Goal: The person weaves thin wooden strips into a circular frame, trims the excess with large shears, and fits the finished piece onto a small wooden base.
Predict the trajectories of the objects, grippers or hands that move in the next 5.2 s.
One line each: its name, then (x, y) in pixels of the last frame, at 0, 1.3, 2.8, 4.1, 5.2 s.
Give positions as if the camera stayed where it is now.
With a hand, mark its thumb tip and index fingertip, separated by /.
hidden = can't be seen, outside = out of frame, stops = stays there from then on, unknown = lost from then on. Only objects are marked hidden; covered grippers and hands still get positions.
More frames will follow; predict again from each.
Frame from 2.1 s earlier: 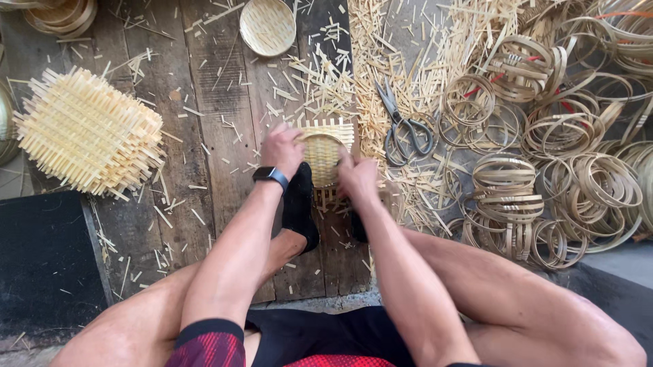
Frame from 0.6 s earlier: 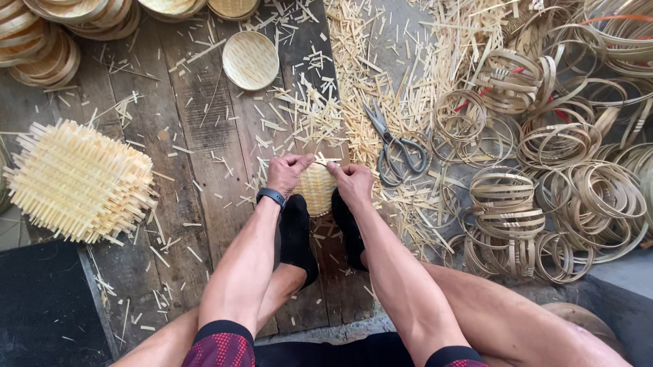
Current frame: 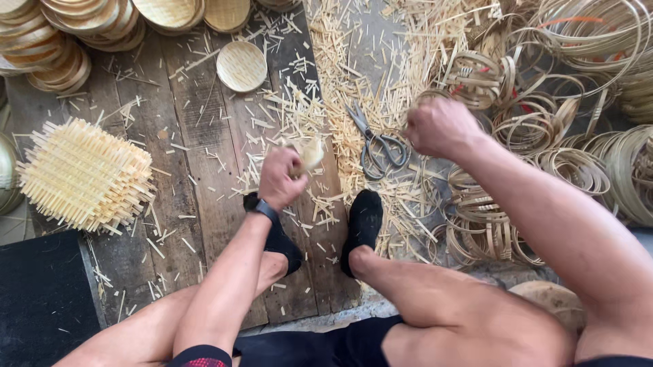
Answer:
large metal shears: (374, 143) (390, 180) (368, 162) (352, 165) (362, 166)
round wooden mold with block handle: (304, 158) (306, 166) (314, 169) stops
woven bamboo mat: (309, 154) (308, 160) (315, 165) stops
thin bamboo ring: (307, 156) (306, 166) (314, 169) stops
left hand: (300, 173)/(294, 168) (314, 173)/(304, 155) (319, 181)/(317, 161) (326, 179)/(317, 156) (326, 182)/(313, 158)
right hand: (406, 133)/(425, 135) (383, 185)/(398, 181) (382, 162)/(393, 156) (365, 171)/(376, 159) (377, 169)/(387, 158)

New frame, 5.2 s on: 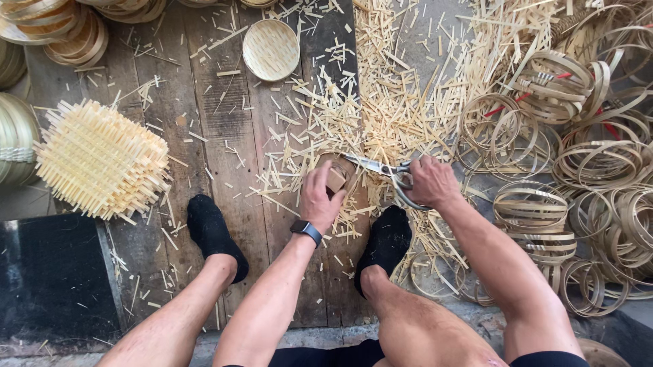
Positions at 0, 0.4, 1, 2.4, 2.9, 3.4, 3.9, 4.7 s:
large metal shears: (391, 173) (392, 173) (419, 156) (406, 158) stops
round wooden mold with block handle: (334, 177) (333, 179) (336, 184) (340, 189) (348, 189) (352, 193) (328, 181) (321, 183)
woven bamboo mat: (335, 174) (335, 177) (339, 182) (341, 191) (342, 178) (310, 205) hidden hidden
thin bamboo ring: (334, 177) (334, 179) (338, 183) (341, 190) (342, 180) (310, 205) hidden hidden
left hand: (345, 193)/(333, 166) (328, 192)/(333, 167) (332, 181)/(324, 156) (324, 193)/(328, 194) (332, 180)/(333, 168) (302, 171)/(304, 175) (310, 174)/(317, 182) (91, 197)/(83, 202)
right hand: (406, 180)/(421, 168) (406, 176)/(420, 163) (415, 173)/(445, 165) (358, 194)/(360, 198) (341, 198)/(355, 182) (363, 190)/(359, 196) (352, 188)/(337, 182) (349, 195)/(345, 203)

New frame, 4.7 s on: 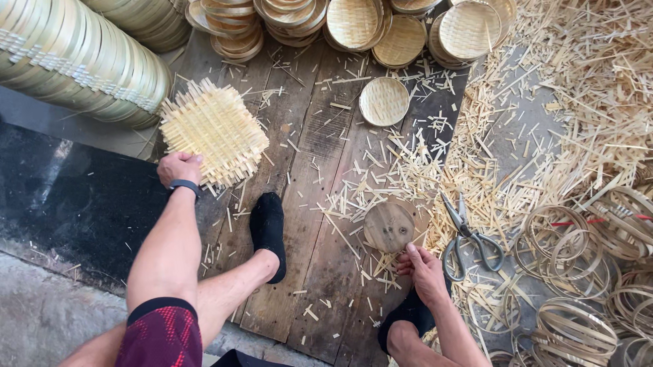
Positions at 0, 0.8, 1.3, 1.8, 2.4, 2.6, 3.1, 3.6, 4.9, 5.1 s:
woven bamboo mat: (212, 131) (378, 209) (396, 227) (397, 220) (407, 228) stops
thin bamboo ring: hidden hidden hidden hidden (495, 212) (479, 221) (438, 316) (426, 282) (410, 219) (406, 219)
left hand: (201, 158)/(192, 160) (349, 210)/(351, 202) (367, 228)/(366, 218) (360, 212)/(350, 198) (439, 219)/(450, 223) (437, 214)/(452, 215) (425, 220)/(438, 258) (407, 186)/(405, 226) (386, 189)/(384, 191) (380, 207)/(378, 201)
right hand: (412, 247)/(404, 253) (432, 238)/(420, 236) (416, 238)/(420, 235) (513, 238)/(526, 239) (499, 257)/(490, 250) (481, 258)/(476, 257) (441, 273)/(434, 265) (415, 239)/(419, 230) (439, 220)/(440, 220) (433, 222)/(437, 222)

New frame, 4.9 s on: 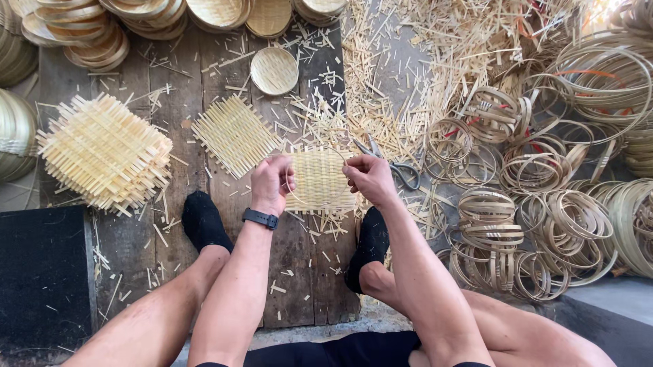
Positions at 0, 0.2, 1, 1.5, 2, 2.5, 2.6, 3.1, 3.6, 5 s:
woven bamboo mat: (319, 180) (319, 180) (319, 180) (319, 180) (318, 174) (330, 171) (329, 171) (324, 169) (326, 169) (349, 142)
thin bamboo ring: (319, 177) (320, 180) (318, 183) (321, 180) (319, 185) (326, 184) (325, 184) (321, 186) (323, 186) (328, 166)
left hand: (287, 158)/(287, 161) (293, 179)/(290, 174) (294, 181)/(290, 177) (298, 179)/(293, 176) (300, 174)/(300, 168) (324, 156)/(323, 158) (324, 157)/(320, 159) (323, 158)/(323, 162) (322, 156)/(319, 166) (333, 178)/(334, 164)
right hand: (343, 168)/(345, 167) (343, 173)/(346, 172) (340, 176)/(344, 174) (343, 177)/(347, 174) (342, 176)/(348, 178) (324, 205)/(324, 213) (322, 205)/(324, 217) (325, 163)/(340, 170) (339, 166)/(341, 168) (389, 193)/(398, 187)

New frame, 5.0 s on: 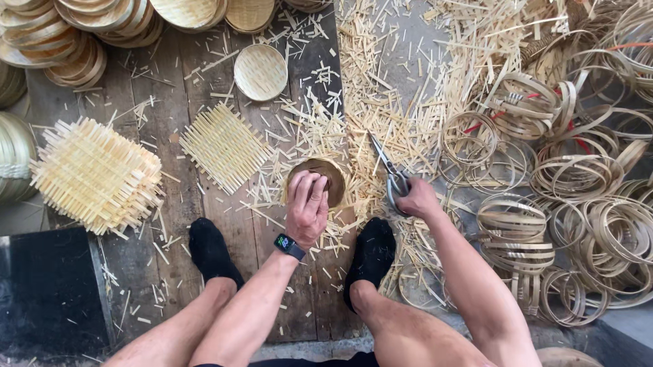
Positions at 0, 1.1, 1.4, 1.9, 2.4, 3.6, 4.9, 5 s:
large metal shears: (392, 175) (385, 191) (382, 189) (384, 186) (382, 186) (379, 183) (406, 162) (399, 163)
round wooden mold with block handle: (316, 182) (327, 188) (323, 186) (325, 189) (326, 191) (324, 192) (330, 197) (327, 200)
woven bamboo mat: (318, 177) (328, 184) (324, 183) (327, 186) (327, 188) (325, 189) (332, 194) (328, 198)
thin bamboo ring: (316, 182) (327, 188) (324, 186) (326, 189) (326, 191) (324, 192) (331, 195) (328, 199)
left hand: (323, 195)/(323, 180) (332, 203)/(325, 181) (330, 201)/(318, 176) (332, 199)/(316, 177) (323, 202)/(330, 180) (332, 201)/(322, 178) (323, 192)/(313, 173) (311, 183)/(302, 172)
right hand: (396, 197)/(408, 189) (387, 203)/(407, 191) (399, 194)/(409, 191) (402, 191)/(410, 185) (394, 192)/(408, 182) (400, 186)/(406, 181) (406, 185)/(424, 170) (383, 185)/(391, 177)

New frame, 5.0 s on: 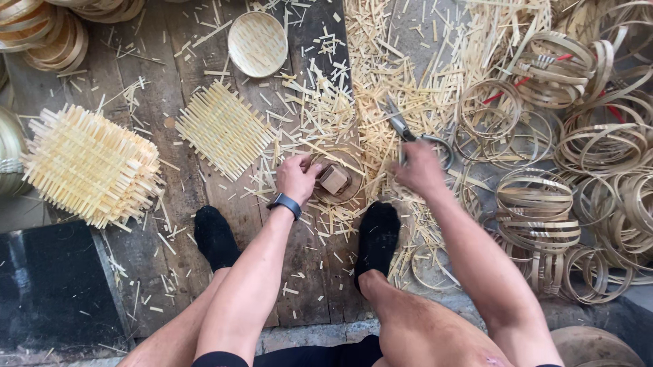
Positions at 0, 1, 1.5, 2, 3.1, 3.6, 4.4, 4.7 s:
round wooden mold with block handle: (335, 180) (348, 189) (341, 184) (346, 193) (320, 187) (317, 185) hidden hidden
woven bamboo mat: (337, 178) (348, 187) (342, 185) (344, 182) hidden hidden hidden hidden
woven bamboo mat: (225, 131) (225, 131) (225, 131) (225, 131) (225, 131) (221, 134) (309, 177) (315, 182)
thin bamboo ring: (337, 179) (348, 187) (342, 185) (345, 184) hidden hidden hidden hidden
left hand: (319, 163)/(309, 151) (334, 174)/(328, 168) (329, 195)/(331, 193) (333, 179)/(337, 171) (308, 173)/(310, 171) (217, 158)/(208, 163) (296, 209)/(301, 201) (299, 203)/(273, 180)
right hand: (395, 164)/(402, 156) (365, 183)/(375, 180) (362, 185)/(367, 189) (342, 194)/(362, 183) (340, 173)/(337, 175) (331, 183)/(328, 186) (353, 164)/(343, 167) (346, 174)/(348, 164)

